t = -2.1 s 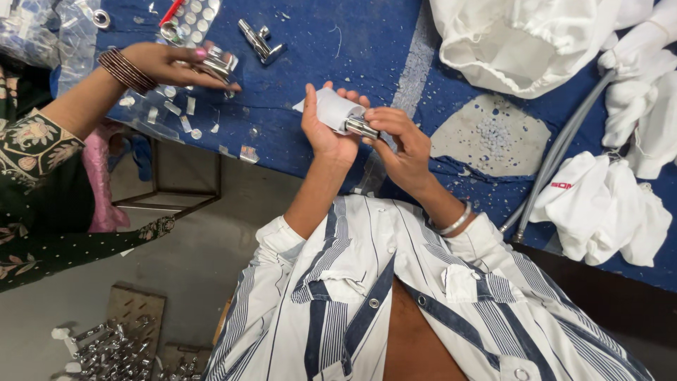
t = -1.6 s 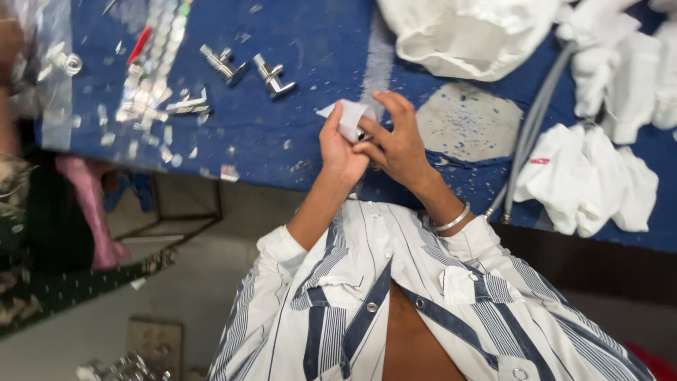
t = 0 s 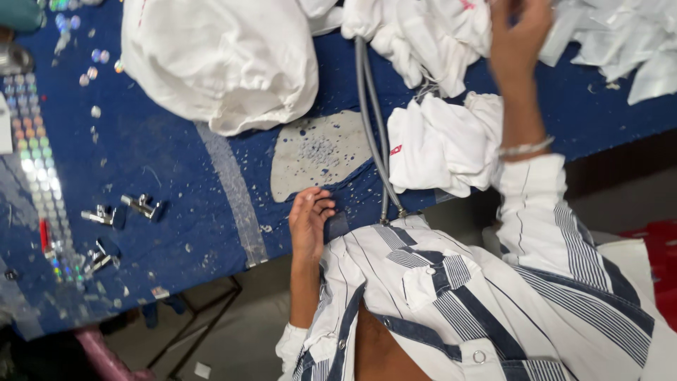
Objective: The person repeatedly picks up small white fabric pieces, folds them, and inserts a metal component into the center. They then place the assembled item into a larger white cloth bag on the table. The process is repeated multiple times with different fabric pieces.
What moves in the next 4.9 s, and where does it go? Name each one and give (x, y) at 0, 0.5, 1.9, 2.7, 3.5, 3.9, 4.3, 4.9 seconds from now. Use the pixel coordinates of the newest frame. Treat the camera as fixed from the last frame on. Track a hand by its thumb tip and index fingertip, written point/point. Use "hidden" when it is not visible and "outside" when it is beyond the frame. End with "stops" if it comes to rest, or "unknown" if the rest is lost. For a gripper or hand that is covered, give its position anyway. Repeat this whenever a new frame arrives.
small white fabric pouch: hidden hidden (246, 174) (251, 205) (250, 200) (237, 217) (214, 240) (169, 274)
chrome angle valve: (142, 206) (142, 206) (142, 206) (142, 206) (142, 206) (142, 206) (142, 206) (165, 151)
left hand: (309, 195)/(317, 190) (296, 203)/(300, 197) (265, 183)/(220, 164) (235, 204)/(236, 191) (225, 204)/(241, 189) (200, 220)/(205, 199) (186, 233)/(185, 218) (128, 281)/(146, 269)

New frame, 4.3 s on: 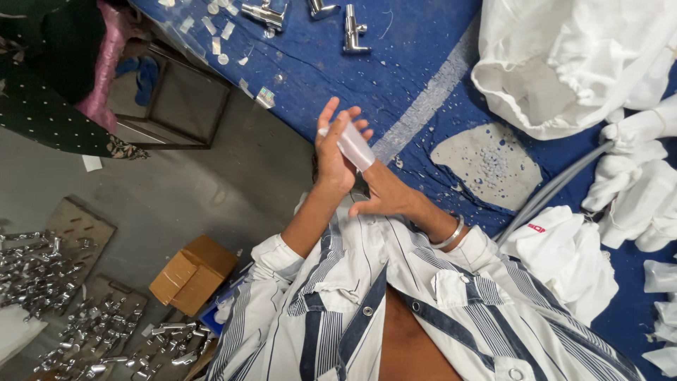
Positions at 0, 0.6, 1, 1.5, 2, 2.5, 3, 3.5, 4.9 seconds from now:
small white fabric pouch: (352, 145) (267, 120) (273, 97) (309, 84) (347, 99) (408, 132) (531, 233) hidden hidden
chrome angle valve: (353, 32) (314, 7) (328, 33) (335, 99) (369, 118) (425, 149) hidden hidden hidden
left hand: (342, 116)/(336, 99) (234, 88)/(253, 95) (240, 63)/(261, 75) (281, 44)/(295, 51) (328, 61)/(347, 69) (404, 112)/(423, 123) (486, 241)/(485, 264) (447, 212)/(452, 211) (395, 176)/(399, 172)
right hand: (348, 214)/(343, 138) (352, 26)/(315, 7) (348, 43)/(336, 21) (337, 121)/(343, 100) (354, 130)/(376, 114) (408, 162)/(443, 138) (563, 243)/(556, 243) (656, 256)/(658, 259) (533, 105)/(553, 105)

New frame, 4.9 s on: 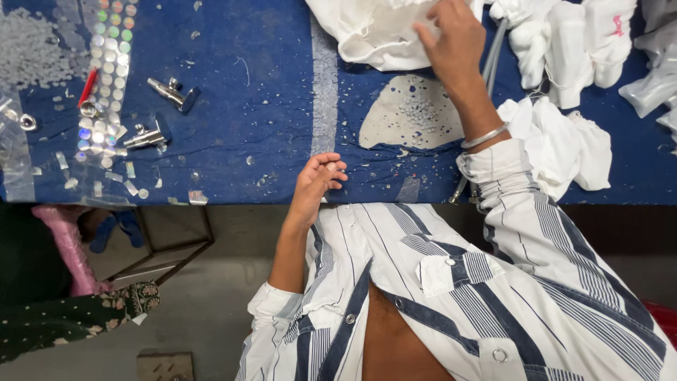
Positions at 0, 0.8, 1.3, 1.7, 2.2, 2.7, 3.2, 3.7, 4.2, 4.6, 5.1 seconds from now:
small white fabric pouch: hidden (435, 19) (416, 69) (370, 128) (363, 167) (364, 191) (342, 166) (311, 135) (310, 138) (311, 140) (320, 139)
small white fabric pouch: hidden hidden hidden (324, 106) (312, 130) (390, 31) (384, 67) stops
left hand: (332, 165)/(337, 157) (338, 168)/(342, 160) (349, 156)/(354, 147) (345, 134)/(347, 109) (355, 155)/(347, 132) (362, 178)/(361, 160) (333, 158)/(320, 137) (306, 132)/(274, 123) (300, 131)/(262, 126) (302, 131)/(269, 125) (296, 140)/(277, 135)
right hand: (416, 27)/(432, 17) (435, 23)/(437, 14) (426, 77)/(425, 68) (391, 128)/(387, 122) (383, 113)/(365, 104) (406, 65)/(403, 62) (390, 100)/(396, 71) (345, 167)/(346, 155) (341, 158)/(338, 161) (344, 160)/(332, 159) (350, 159)/(348, 153)

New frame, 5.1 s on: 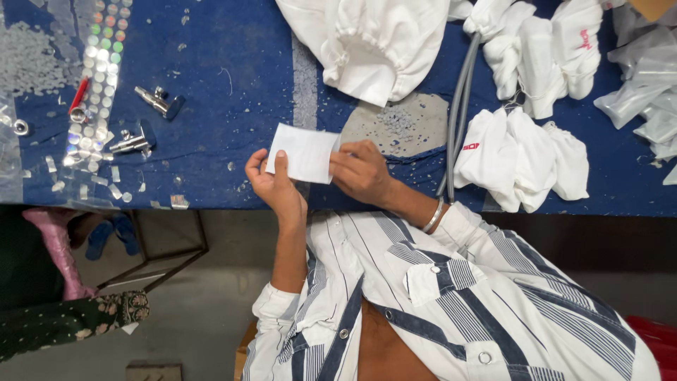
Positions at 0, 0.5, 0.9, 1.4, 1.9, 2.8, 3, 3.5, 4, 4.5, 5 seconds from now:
chrome angle valve: (159, 102) (159, 102) (159, 102) (159, 102) (146, 101) (229, 152) (246, 150) (289, 145) hidden hidden hidden
small white fabric pouch: (304, 153) (316, 159) (301, 171) (231, 199) (166, 232) (199, 146) (221, 140) (276, 140) (403, 179) (666, 159) hidden
left hand: (281, 154)/(263, 150) (296, 156)/(277, 149) (295, 167)/(269, 140) (213, 187)/(201, 172) (131, 232)/(149, 212) (166, 134)/(180, 119) (191, 127)/(222, 117) (273, 126)/(289, 128) (389, 165)/(416, 181) (427, 196)/(432, 191) (425, 196)/(426, 188)
right hand: (332, 172)/(329, 166) (338, 186)/(338, 180) (321, 203)/(304, 181) (263, 261)/(229, 209) (150, 90)/(123, 101) (228, 167)/(231, 144) (238, 165)/(247, 143) (293, 172)/(296, 148) (404, 190)/(414, 174) outside (545, 123)/(547, 114)

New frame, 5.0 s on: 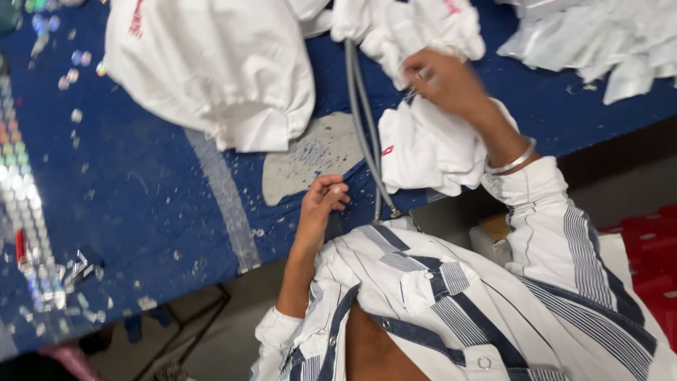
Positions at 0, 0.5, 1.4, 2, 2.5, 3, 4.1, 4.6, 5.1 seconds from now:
small white fabric pouch: (260, 130) (270, 111) (274, 171) (282, 189) (258, 164) (217, 228) (188, 207) (205, 204) (225, 191)
chrome angle valve: hidden hidden hidden (128, 169) (128, 169) (128, 169) (166, 232) (175, 240) (204, 206)
left hand: (338, 188)/(340, 178) (310, 196)/(312, 187) (266, 179)/(265, 173) (254, 191)/(257, 180) (217, 222)/(227, 199) (175, 238)/(175, 217) (121, 234)/(140, 203) (144, 227)/(161, 201) (192, 193)/(205, 178)
right hand: (413, 77)/(412, 68) (291, 130)/(285, 118) (291, 163)/(265, 171) (265, 195)/(260, 185) (268, 184)/(257, 177) (242, 276)/(206, 245) (200, 222)/(192, 208) (201, 232)/(196, 216) (213, 228)/(203, 191)

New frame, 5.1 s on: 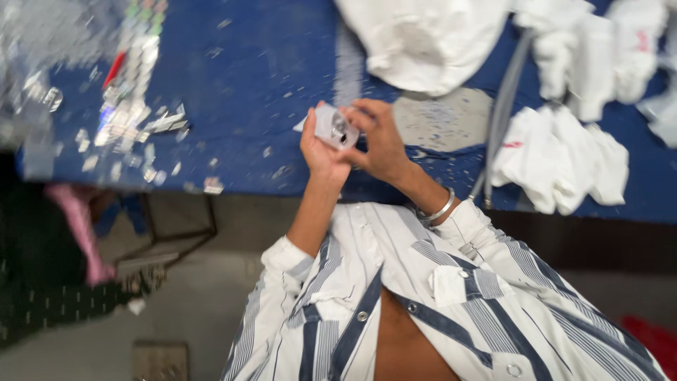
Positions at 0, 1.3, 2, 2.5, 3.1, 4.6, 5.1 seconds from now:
small white fabric pouch: hidden hidden hidden (490, 58) (513, 54) (445, 111) (422, 125)
left hand: (309, 112)/(325, 104) (472, 176)/(471, 167) (425, 176)/(424, 168) (423, 167)/(422, 160) (487, 116)/(492, 79) (442, 116)/(432, 119) (432, 124)/(421, 127)

